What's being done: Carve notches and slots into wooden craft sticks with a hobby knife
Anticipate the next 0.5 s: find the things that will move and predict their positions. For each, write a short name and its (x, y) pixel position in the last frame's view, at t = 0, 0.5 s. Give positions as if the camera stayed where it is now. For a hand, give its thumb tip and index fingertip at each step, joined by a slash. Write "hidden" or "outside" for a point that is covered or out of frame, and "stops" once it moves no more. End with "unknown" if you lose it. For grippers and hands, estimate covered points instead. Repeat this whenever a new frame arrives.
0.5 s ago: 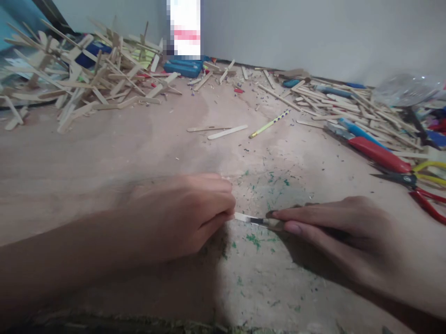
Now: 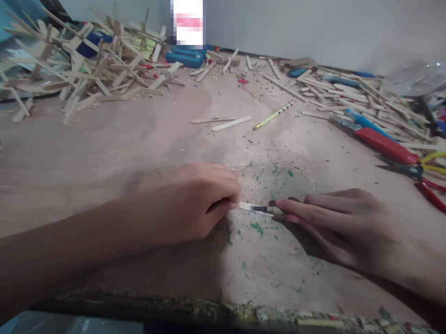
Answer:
hobby knife: (275, 212) (281, 202)
right hand: (285, 214)/(271, 209) (291, 203)/(273, 206)

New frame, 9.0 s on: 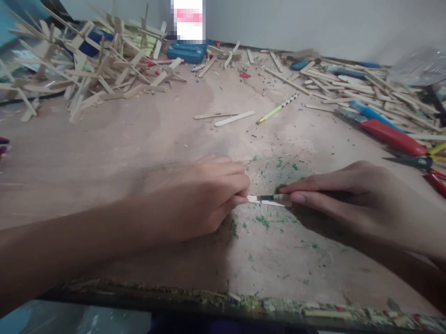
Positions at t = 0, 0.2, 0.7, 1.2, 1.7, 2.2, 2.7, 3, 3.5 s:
hobby knife: (282, 198) (283, 198) (291, 202) (287, 183) (280, 192) stops
notched wooden craft stick: (255, 199) (255, 200) (255, 193) (256, 187) (253, 191) stops
left hand: (243, 189)/(237, 208) (242, 190)/(236, 208) (246, 199)/(230, 214) (257, 207)/(248, 198) (255, 214)/(263, 175) stops
right hand: (283, 196)/(290, 216) (286, 196)/(282, 212) (288, 200)/(293, 213) (287, 185)/(277, 195) (284, 192)/(267, 198) (287, 192)/(269, 198) (278, 191)/(263, 199) (280, 196)/(262, 196) (285, 193)/(270, 198)

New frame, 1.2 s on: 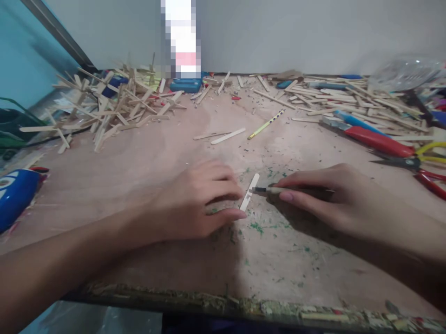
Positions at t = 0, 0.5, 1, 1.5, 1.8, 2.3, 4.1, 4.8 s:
hobby knife: (276, 190) (269, 199) (268, 200) (267, 199) (265, 200) (268, 199) hidden (278, 194)
notched wooden craft stick: (248, 196) (248, 199) (249, 201) (248, 201) (248, 201) (249, 201) (242, 187) (242, 192)
left hand: (249, 214)/(242, 206) (250, 220)/(256, 184) (250, 222)/(260, 184) (250, 223)/(259, 184) (248, 222)/(259, 184) (251, 223)/(260, 184) (248, 215)/(230, 203) (228, 185)/(230, 200)
right hand: (273, 193)/(270, 202) (272, 199)/(259, 205) (274, 199)/(261, 205) (267, 199)/(257, 206) (269, 203)/(254, 203) (273, 199)/(262, 205) unknown

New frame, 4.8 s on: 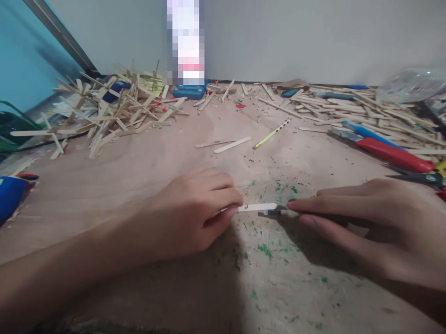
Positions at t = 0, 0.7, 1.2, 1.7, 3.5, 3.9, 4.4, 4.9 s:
hobby knife: (289, 213) (289, 210) (292, 220) (289, 224) (282, 226) (282, 223) (280, 222) (279, 226)
notched wooden craft stick: (247, 208) (252, 232) (248, 240) (256, 239) (255, 229) stops
left hand: (232, 200)/(234, 216) (249, 250)/(224, 262) (241, 218)/(246, 226) (241, 220)/(232, 241) (240, 213)/(229, 239) (238, 230)/(233, 235) (224, 231)/(232, 236) (221, 244)/(224, 255)
right hand: (300, 214)/(280, 222) (293, 214)/(288, 226) (303, 222)/(295, 234) (303, 227)/(283, 227) (290, 227)/(277, 228) (291, 222)/(272, 224) (287, 221)/(271, 220) (287, 227)/(273, 222)

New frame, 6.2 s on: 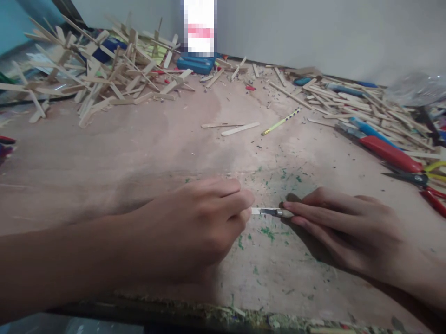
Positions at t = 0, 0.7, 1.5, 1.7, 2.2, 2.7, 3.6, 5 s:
left hand: (232, 220)/(235, 232) (231, 223)/(233, 233) (238, 222)/(239, 232) (248, 235)/(243, 248) (244, 215)/(269, 198) (247, 217)/(268, 197) stops

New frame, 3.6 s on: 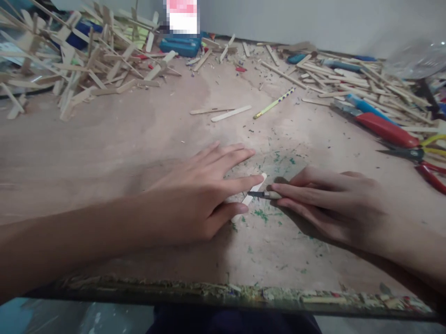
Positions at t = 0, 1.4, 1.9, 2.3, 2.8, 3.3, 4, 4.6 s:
right hand: (280, 197)/(268, 193) (286, 200)/(280, 195) (291, 199)/(276, 194) (289, 200)/(273, 196) (289, 201)/(273, 198) (293, 202)/(276, 199) (287, 201)/(272, 198) (289, 202)/(275, 201)

